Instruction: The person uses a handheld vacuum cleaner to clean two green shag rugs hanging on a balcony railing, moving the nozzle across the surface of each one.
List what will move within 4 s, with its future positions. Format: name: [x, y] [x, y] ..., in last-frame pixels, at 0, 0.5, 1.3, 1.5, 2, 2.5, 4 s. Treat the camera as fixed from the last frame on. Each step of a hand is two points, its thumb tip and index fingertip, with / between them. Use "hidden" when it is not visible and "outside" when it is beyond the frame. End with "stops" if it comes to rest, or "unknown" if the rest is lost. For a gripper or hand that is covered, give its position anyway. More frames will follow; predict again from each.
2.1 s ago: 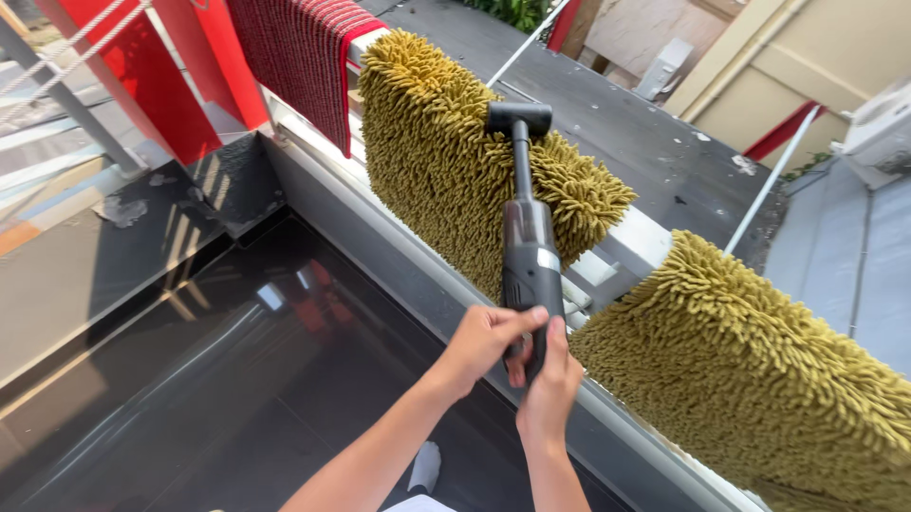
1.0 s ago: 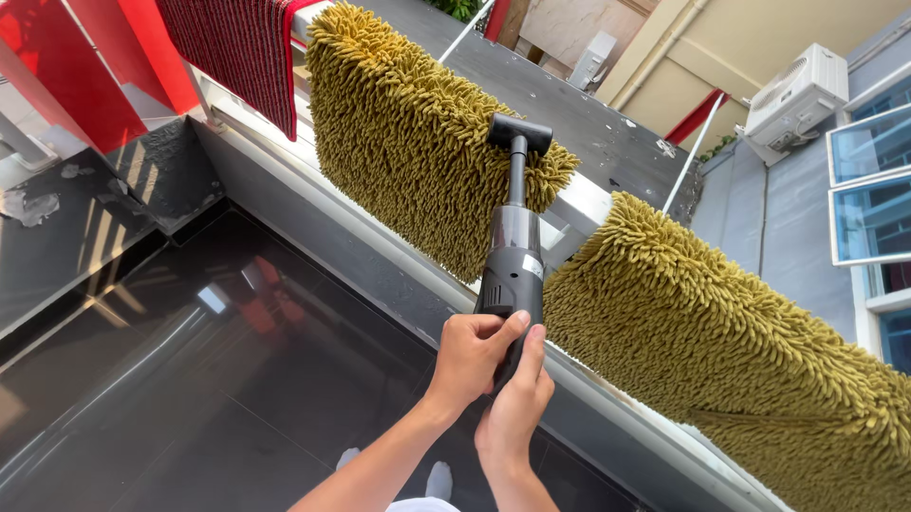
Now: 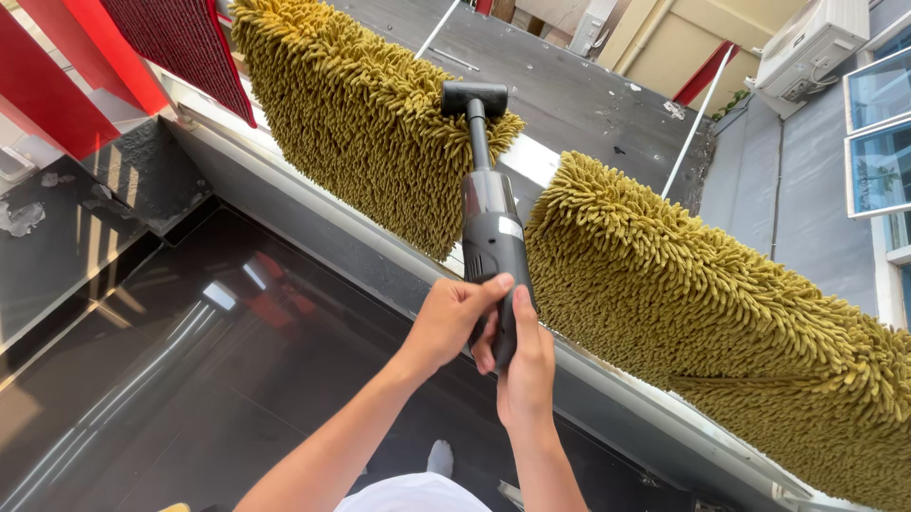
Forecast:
black handheld vacuum cleaner: [491, 220] [500, 191] [443, 203] [436, 169] [426, 181] [428, 188] [422, 164]
left hand: [499, 278]/[483, 335] [507, 245]/[500, 297] [489, 289]/[472, 310] [481, 242]/[466, 270] [444, 267]/[458, 251] [472, 278]/[446, 221] [467, 257]/[448, 222]
right hand: [529, 295]/[495, 329] [541, 262]/[510, 300] [493, 261]/[474, 296] [490, 216]/[467, 255] [463, 283]/[446, 277] [499, 267]/[459, 280] [488, 231]/[457, 261]

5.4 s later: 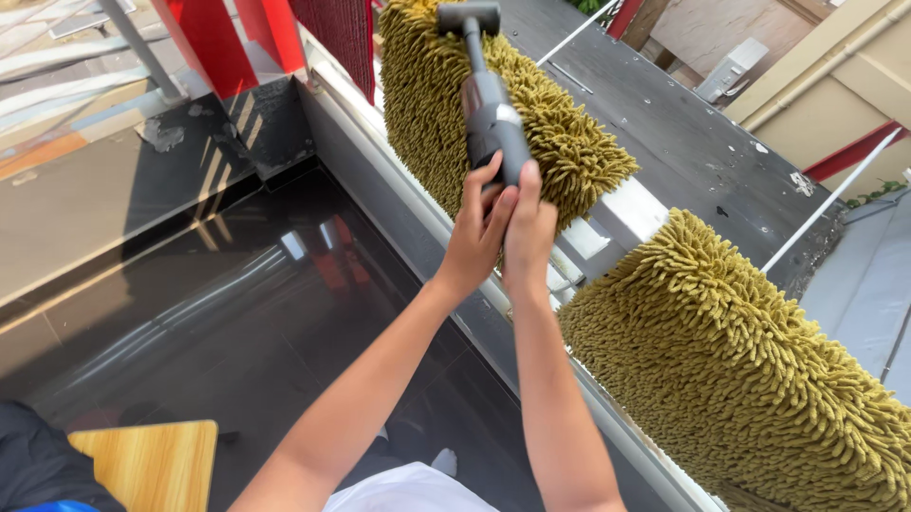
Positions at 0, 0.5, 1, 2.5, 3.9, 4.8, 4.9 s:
black handheld vacuum cleaner: [490, 110] [441, 109] [435, 91] [399, 56] [421, 132] [443, 96] [434, 126]
left hand: [509, 196]/[500, 157] [442, 210]/[438, 174] [446, 193]/[441, 156] [398, 145]/[400, 105] [426, 231]/[432, 181] [448, 193]/[455, 147] [434, 230]/[443, 182]
right hand: [535, 171]/[498, 207] [472, 188]/[442, 227] [474, 171]/[444, 202] [431, 127]/[403, 158] [451, 216]/[415, 229] [476, 174]/[439, 201] [457, 210]/[423, 224]

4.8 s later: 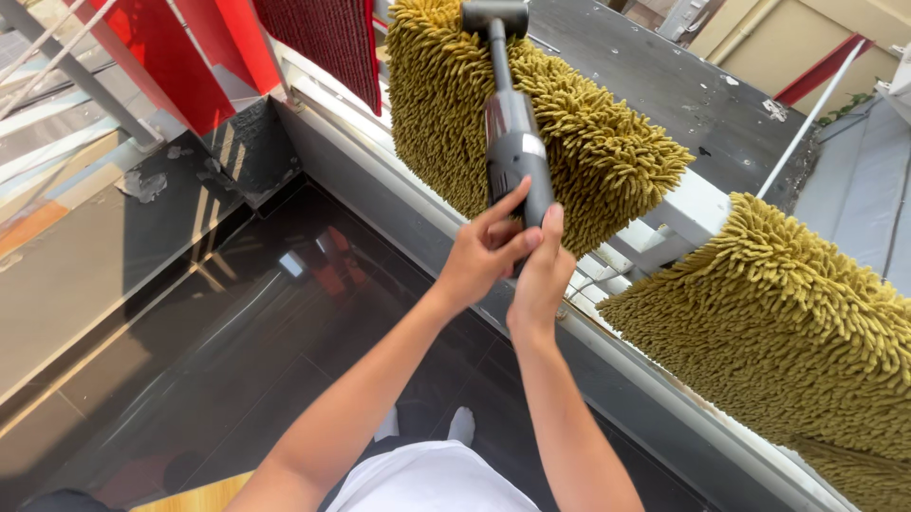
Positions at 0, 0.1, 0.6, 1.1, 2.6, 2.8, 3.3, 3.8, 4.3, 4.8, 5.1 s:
black handheld vacuum cleaner: [512, 135] [506, 168] [504, 156] [523, 149] [546, 166] [534, 202] [519, 192] [509, 149] [491, 139] [485, 132] [472, 122]
left hand: [535, 239]/[525, 184] [528, 280]/[518, 223] [521, 263]/[477, 202] [532, 254]/[502, 195] [563, 271]/[529, 211] [557, 316]/[519, 250] [554, 302]/[510, 241] [539, 251]/[500, 198] [526, 235]/[485, 185] [520, 222]/[482, 177] [499, 212]/[465, 170]
right hand: [561, 214]/[521, 246] [549, 256]/[509, 273] [547, 245]/[507, 272] [562, 240]/[518, 259] [589, 250]/[549, 281] [580, 287]/[543, 317] [569, 266]/[542, 298] [557, 223]/[526, 256] [542, 211]/[516, 245] [538, 200]/[511, 233] [516, 188]/[491, 221]

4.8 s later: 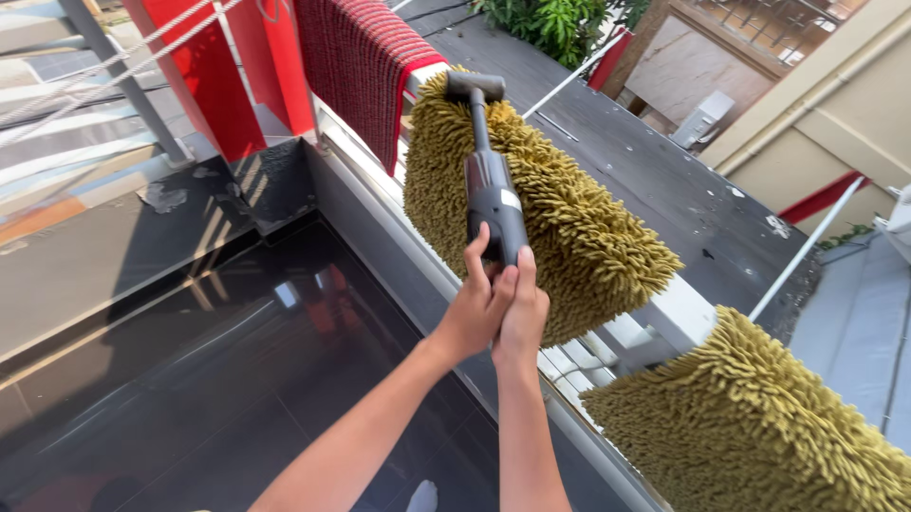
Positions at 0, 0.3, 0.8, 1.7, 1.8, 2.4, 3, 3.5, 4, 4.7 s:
black handheld vacuum cleaner: [490, 189] [480, 179] [438, 207] [450, 199] [446, 228] [537, 252] [563, 235] [586, 282] [608, 324] [637, 337]
left hand: [509, 275]/[481, 228] [492, 263]/[467, 220] [438, 305]/[419, 252] [443, 258]/[463, 246] [442, 280]/[463, 270] [544, 309]/[555, 301] [561, 287]/[575, 257] [591, 350]/[558, 286] [612, 399]/[578, 322] [637, 422]/[606, 341]
right hand: [529, 257]/[501, 284] [511, 243]/[484, 270] [462, 285]/[432, 307] [446, 303]/[445, 289] [429, 338]/[438, 310] [557, 342]/[521, 351] [572, 309]/[540, 322] [604, 369]/[566, 358] [619, 422]/[582, 401] [641, 436]/[602, 422]

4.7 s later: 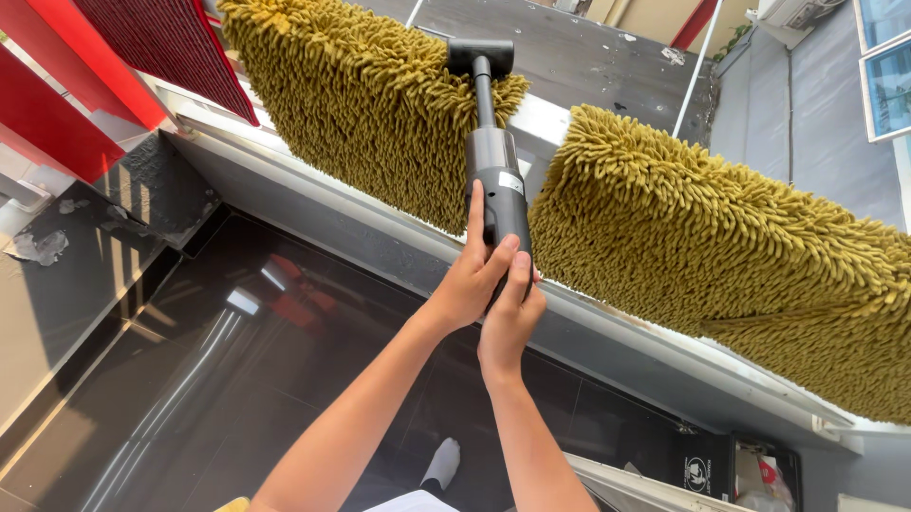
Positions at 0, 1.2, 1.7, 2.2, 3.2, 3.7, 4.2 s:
black handheld vacuum cleaner: [494, 171] [439, 200] [448, 216] [462, 218] [455, 222] [455, 225] [466, 219]
left hand: [512, 245]/[472, 187] [435, 279]/[418, 214] [457, 292]/[431, 225] [478, 292]/[444, 224] [462, 299]/[445, 228] [455, 309]/[438, 235] [471, 305]/[449, 233]
right hand: [527, 261]/[497, 267] [458, 303]/[439, 290] [480, 310]/[458, 291] [500, 310]/[478, 291] [475, 316]/[457, 298] [478, 325]/[452, 307] [495, 317]/[468, 301]

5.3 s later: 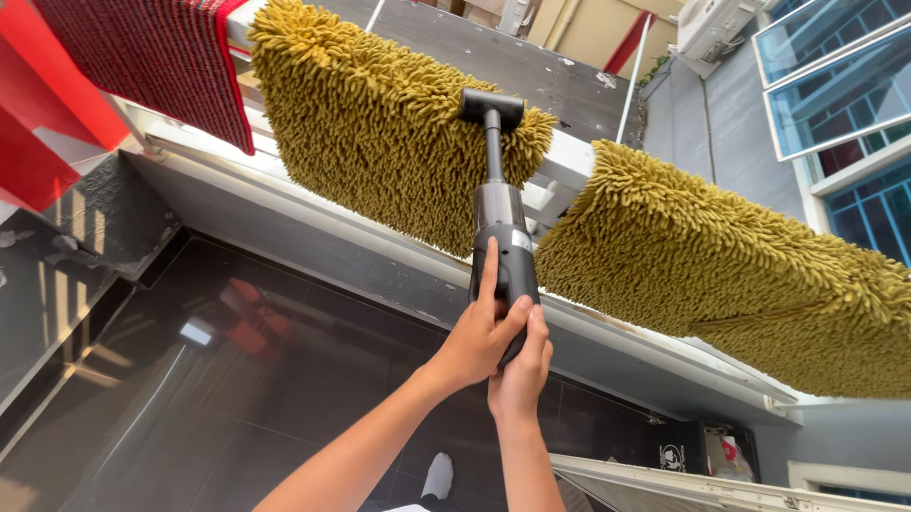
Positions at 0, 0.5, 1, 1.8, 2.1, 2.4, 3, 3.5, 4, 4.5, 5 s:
black handheld vacuum cleaner: [501, 228] [461, 203] [422, 196] [379, 151] [370, 155] [354, 149] [332, 138] [346, 128] [336, 95] [339, 88] [325, 151]
left hand: [526, 299]/[485, 235] [486, 274]/[445, 215] [448, 271]/[407, 215] [414, 224]/[365, 170] [408, 231]/[358, 177] [391, 222]/[342, 168] [373, 206]/[319, 158] [390, 196]/[332, 151] [379, 156]/[321, 118] [378, 147]/[324, 117] [340, 199]/[312, 187]
right hand: [543, 307]/[507, 303] [504, 279]/[472, 283] [468, 275]/[437, 283] [443, 231]/[421, 230] [438, 233]/[416, 235] [417, 223]/[391, 234] [395, 208]/[366, 228] [411, 197]/[379, 221] [400, 163]/[375, 188] [396, 147]/[383, 193] [351, 227]/[366, 233]

